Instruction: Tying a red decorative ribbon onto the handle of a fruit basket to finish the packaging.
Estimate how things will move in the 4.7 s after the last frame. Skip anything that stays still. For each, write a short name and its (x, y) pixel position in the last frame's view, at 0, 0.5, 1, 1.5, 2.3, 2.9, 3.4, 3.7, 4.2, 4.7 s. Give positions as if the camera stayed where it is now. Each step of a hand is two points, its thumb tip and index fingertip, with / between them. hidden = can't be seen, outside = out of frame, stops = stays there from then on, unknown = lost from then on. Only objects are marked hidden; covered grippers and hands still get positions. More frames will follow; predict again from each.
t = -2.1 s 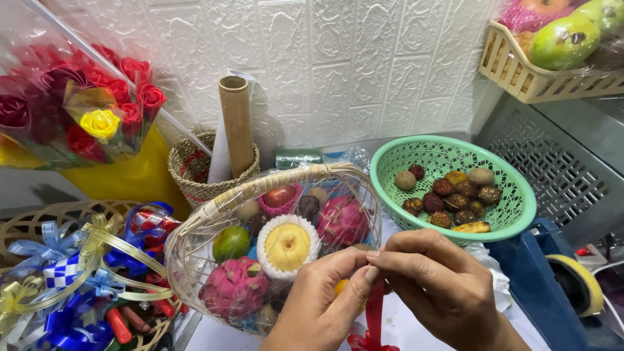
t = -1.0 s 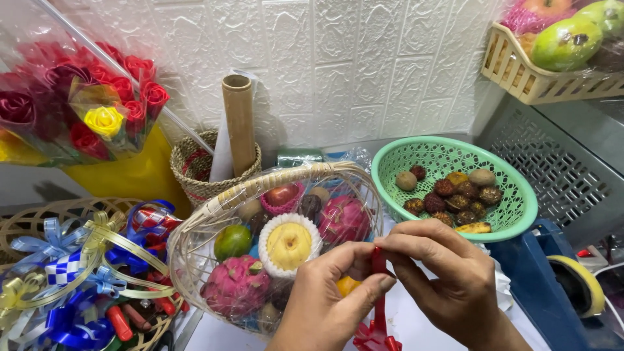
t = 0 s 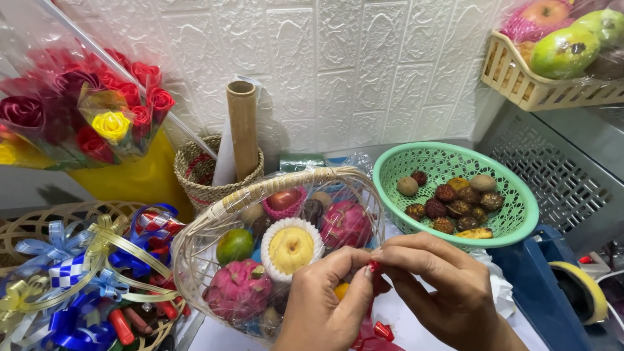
red ribbon pull bow: (374, 327) (372, 329) (375, 315) (373, 309) (374, 311) (368, 311) (375, 301) (384, 301) (385, 291) (382, 305)
left hand: (369, 271)/(387, 265) (362, 267)/(379, 266) (368, 269)/(388, 261) (366, 267)/(380, 266) (372, 264)/(381, 264) (364, 262)/(374, 247) (366, 263)/(379, 241) (376, 265)/(378, 229) (376, 269)/(375, 227) (379, 269)/(390, 270)
right hand: (388, 268)/(378, 254) (377, 281)/(369, 262) (380, 267)/(378, 255) (387, 274)/(371, 263) (381, 269)/(377, 260) (396, 258)/(372, 244) (381, 274)/(356, 265) (386, 265)/(365, 269) (383, 267)/(373, 277) (400, 266)/(384, 263)

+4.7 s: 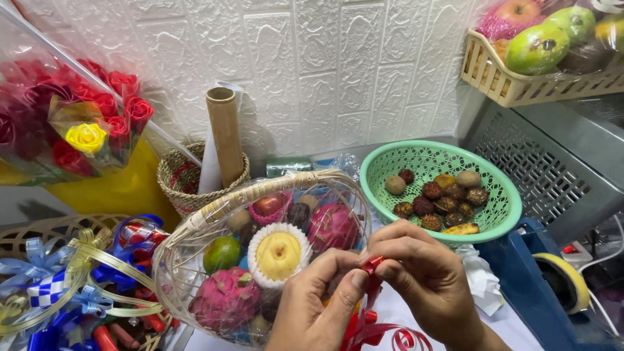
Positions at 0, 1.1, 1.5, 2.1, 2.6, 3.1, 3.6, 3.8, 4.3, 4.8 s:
red ribbon pull bow: (367, 307) (359, 316) (365, 273) (360, 302) (356, 310) (353, 299) (358, 305) (360, 307) (350, 268) (351, 295)
left hand: (363, 271)/(375, 271) (355, 267)/(354, 253) (355, 267)/(363, 255) (348, 267)/(345, 237) (355, 266)/(355, 256) (346, 266)/(345, 253) (354, 264)/(353, 262) (354, 264)/(355, 263) (354, 278)/(354, 246) (246, 284)/(212, 245)
right hand: (382, 267)/(367, 265) (382, 264)/(348, 265) (368, 273)/(356, 271) (370, 264)/(363, 258) (361, 267)/(357, 256) (368, 252)/(346, 245) (365, 266)/(348, 273) (358, 265)/(348, 267) (361, 264)/(354, 264) (382, 258)/(365, 261)

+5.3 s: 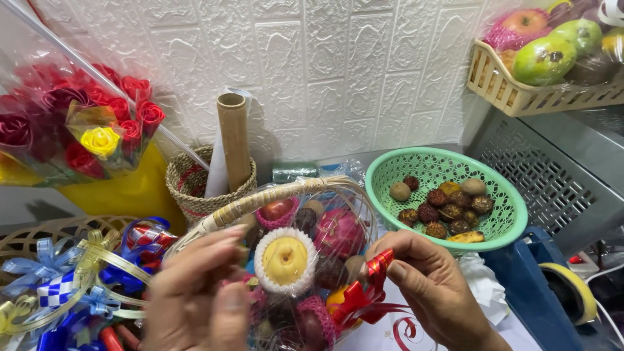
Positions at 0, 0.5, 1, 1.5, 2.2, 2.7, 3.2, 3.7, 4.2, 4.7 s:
red ribbon pull bow: (363, 295) (364, 286) (364, 307) (367, 276) (366, 296) (360, 286) (361, 286) (355, 283) (358, 287) (363, 283)
left hand: (234, 284)/(223, 246) (371, 287)/(367, 264) (363, 276)/(365, 266) (365, 283)/(377, 251) (362, 272)/(366, 246) (345, 267)/(355, 258) (352, 269)/(360, 262) (346, 267)/(352, 267) (352, 268)/(353, 254) (354, 270)/(358, 257)
right hand: (391, 262)/(375, 265) (379, 281)/(365, 268) (378, 272)/(360, 265) (376, 271)/(368, 257) (374, 267)/(376, 257) (369, 268)/(367, 252) (368, 269)/(362, 249) (365, 271)/(359, 248) (366, 274)/(365, 253) (368, 269)/(365, 252)

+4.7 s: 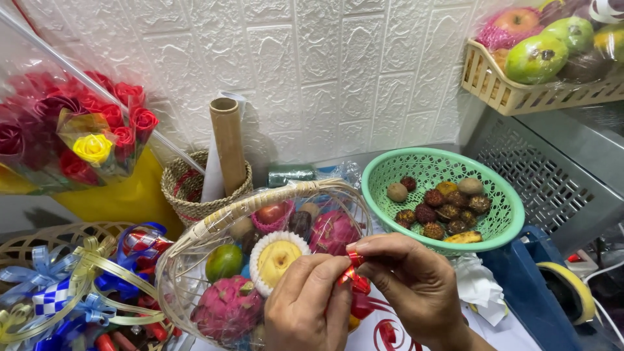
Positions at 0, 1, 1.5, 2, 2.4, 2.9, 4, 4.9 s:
red ribbon pull bow: (357, 285) (355, 285) (357, 292) (359, 294) (357, 297) (355, 299) (357, 308) (360, 310)
left hand: (347, 271)/(351, 259) (342, 271)/(348, 258) (346, 270)/(349, 263) (344, 274)/(353, 269) (349, 269)/(356, 264) (345, 267)/(349, 263) (348, 267)/(352, 264) (359, 267)/(355, 261)
right hand: (363, 271)/(359, 253) (365, 269)/(360, 251) (366, 265)/(359, 252) (367, 259)/(359, 251) (365, 263)/(356, 254) (365, 268)/(357, 254) (364, 266)/(356, 257) (362, 263)/(356, 254)

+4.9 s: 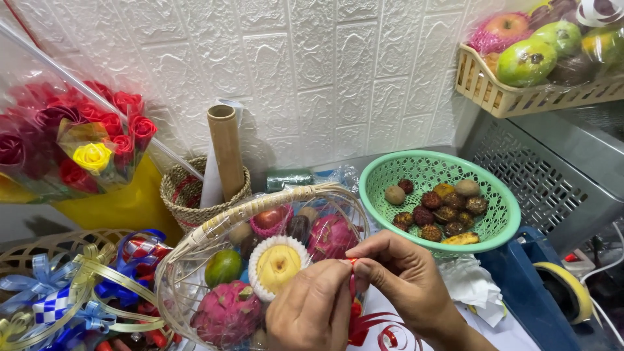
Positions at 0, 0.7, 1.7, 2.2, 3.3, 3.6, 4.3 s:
left hand: (353, 270)/(349, 264) (343, 270)/(339, 262) (344, 274)/(354, 263) (348, 279)/(358, 276) (346, 276)/(357, 265) (341, 278)/(345, 257) (341, 273)/(348, 258)
right hand: (357, 266)/(352, 256) (357, 273)/(351, 262) (355, 274)/(346, 269) (362, 282)/(352, 276) (360, 278)/(347, 271) (368, 266)/(353, 248) (340, 288)/(326, 280)

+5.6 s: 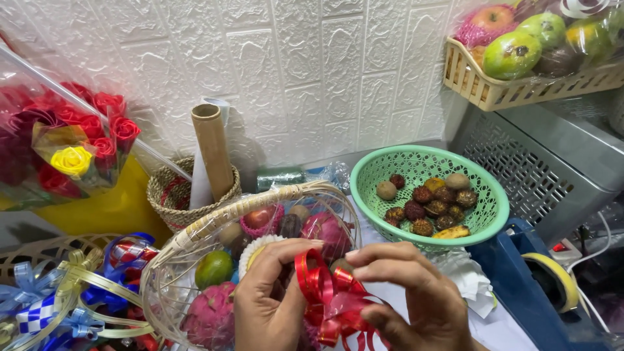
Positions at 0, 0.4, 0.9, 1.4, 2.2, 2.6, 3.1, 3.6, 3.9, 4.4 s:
red ribbon pull bow: (333, 297) (337, 297) (351, 309) (355, 296) (367, 279) (357, 280) (300, 278) (285, 262) (339, 267) (358, 253)
left hand: (307, 264)/(320, 248) (307, 264)/(321, 250) (337, 273)/(351, 279) (329, 270)/(344, 266) (347, 285)/(345, 235) (322, 274)/(324, 227) (283, 262)/(291, 246) (285, 277)/(290, 275) (348, 299)/(355, 309) (315, 274)/(319, 223)
right hand: (370, 313)/(361, 273) (620, 335)/(619, 257) (367, 275)/(349, 238) (358, 267)/(354, 251) (382, 273)/(378, 254) (406, 294)/(394, 285) outside (509, 339)/(484, 335) (398, 258)/(358, 212) (384, 243)/(374, 196)

